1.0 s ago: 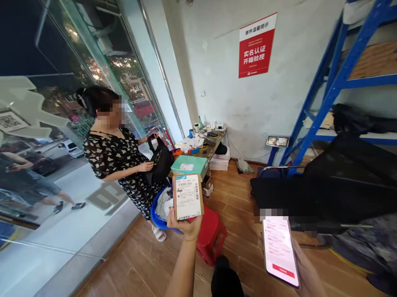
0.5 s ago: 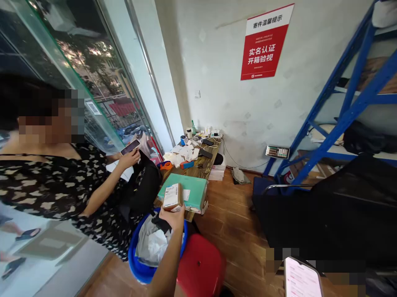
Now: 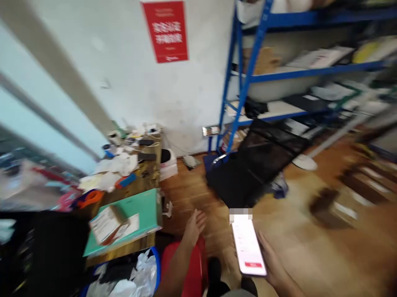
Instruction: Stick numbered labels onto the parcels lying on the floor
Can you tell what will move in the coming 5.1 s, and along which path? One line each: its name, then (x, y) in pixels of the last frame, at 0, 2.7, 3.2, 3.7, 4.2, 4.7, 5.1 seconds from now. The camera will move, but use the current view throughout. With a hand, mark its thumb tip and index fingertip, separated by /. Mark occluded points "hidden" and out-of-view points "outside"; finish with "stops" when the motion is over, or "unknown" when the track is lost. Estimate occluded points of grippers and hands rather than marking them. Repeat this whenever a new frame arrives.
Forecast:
strip of numbered labels: hidden hidden hidden (300, 226) outside outside outside
left hand: (195, 210)/(197, 212) (132, 154)/(128, 153) (144, 154)/(137, 150) (312, 216)/(310, 211) outside outside outside

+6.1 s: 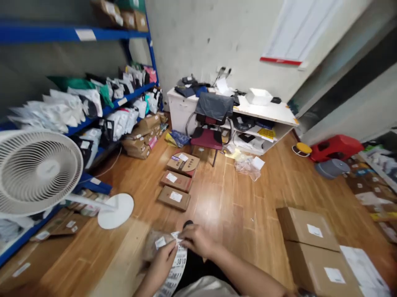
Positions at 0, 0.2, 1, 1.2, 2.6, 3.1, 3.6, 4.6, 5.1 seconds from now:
strip of numbered labels: (176, 268) (189, 214) (225, 185) (238, 208) (204, 267) hidden hidden (203, 270) (194, 257)
number label 3021: hidden hidden hidden hidden (182, 254) (182, 260) (187, 272) (179, 255) hidden
left hand: (181, 248)/(182, 254) (189, 207)/(191, 214) (228, 187)/(231, 188) (234, 206)/(237, 207) (199, 270)/(202, 267) unknown
right hand: (180, 248)/(177, 244) (189, 205)/(189, 207) (227, 188)/(227, 190) (234, 207)/(234, 209) (185, 255)/(183, 253) (184, 258)/(182, 255) (187, 267)/(185, 264) (179, 251)/(180, 247) (161, 268)/(157, 266)

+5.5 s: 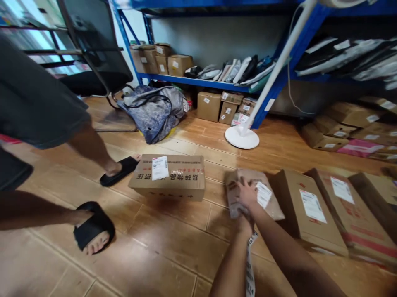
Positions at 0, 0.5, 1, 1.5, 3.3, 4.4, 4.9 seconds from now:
strip of numbered labels: (250, 264) (197, 263) (187, 278) (189, 272) (177, 224) hidden hidden
small tape-wrapped brown parcel: (253, 195) (263, 197) (263, 197) (263, 197) (263, 197) hidden hidden
long cardboard box with Chinese print: (169, 176) (169, 176) (169, 176) (169, 176) (196, 192) hidden hidden
left hand: (254, 215)/(246, 211) (201, 215)/(199, 208) (180, 223)/(182, 213) (180, 219)/(180, 221) (168, 175)/(169, 175) unknown
right hand: (239, 197)/(237, 182) (201, 217)/(201, 209) (187, 216)/(188, 211) (182, 221)/(186, 216) (222, 189)/(231, 183) unknown

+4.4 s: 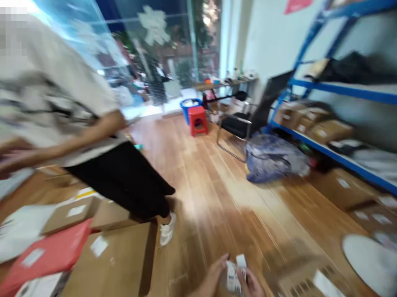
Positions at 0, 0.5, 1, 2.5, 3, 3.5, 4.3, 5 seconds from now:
strip of numbered labels: (234, 277) (91, 246) (171, 101) (106, 104) (112, 124) (118, 133) stops
number label 3010: hidden hidden hidden (105, 104) (108, 124) (113, 132) (116, 134) hidden

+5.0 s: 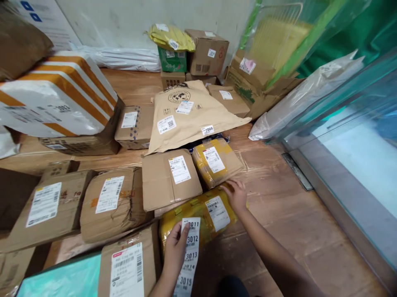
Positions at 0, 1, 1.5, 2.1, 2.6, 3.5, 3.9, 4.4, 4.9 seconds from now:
strip of numbered labels: (189, 254) (191, 293) outside outside outside outside outside outside outside
number label 3011: hidden (183, 213) (192, 207) hidden hidden hidden hidden hidden hidden
number label 3012: hidden hidden hidden outside outside outside outside (47, 276) hidden
left hand: (190, 225)/(191, 225) (196, 255)/(193, 258) outside outside outside outside outside outside outside
right hand: (222, 187)/(224, 183) (188, 210)/(187, 211) (181, 209)/(191, 203) outside outside outside outside (43, 281)/(49, 278) outside/(15, 286)

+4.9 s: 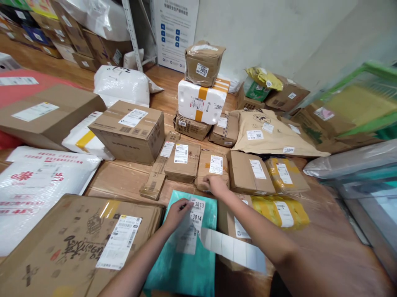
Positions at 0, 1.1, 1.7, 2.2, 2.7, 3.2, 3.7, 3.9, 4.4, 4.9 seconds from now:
strip of numbered labels: (208, 235) (189, 231) (168, 214) (145, 206) (146, 201) (105, 163) hidden hidden hidden hidden
number label 3014: hidden hidden (163, 176) (172, 132) (180, 122) hidden hidden hidden hidden hidden
number label 3015: hidden hidden hidden hidden hidden hidden hidden hidden (34, 67) (111, 106)
left hand: (192, 204)/(193, 209) (180, 197)/(178, 207) (159, 177)/(161, 184) (142, 189)/(141, 192) (144, 186)/(142, 190) (59, 149)/(102, 167) unknown
right hand: (204, 186)/(205, 184) (183, 177)/(183, 177) (162, 176)/(166, 176) (175, 131)/(174, 131) (173, 131)/(175, 128) (98, 133)/(116, 152) unknown

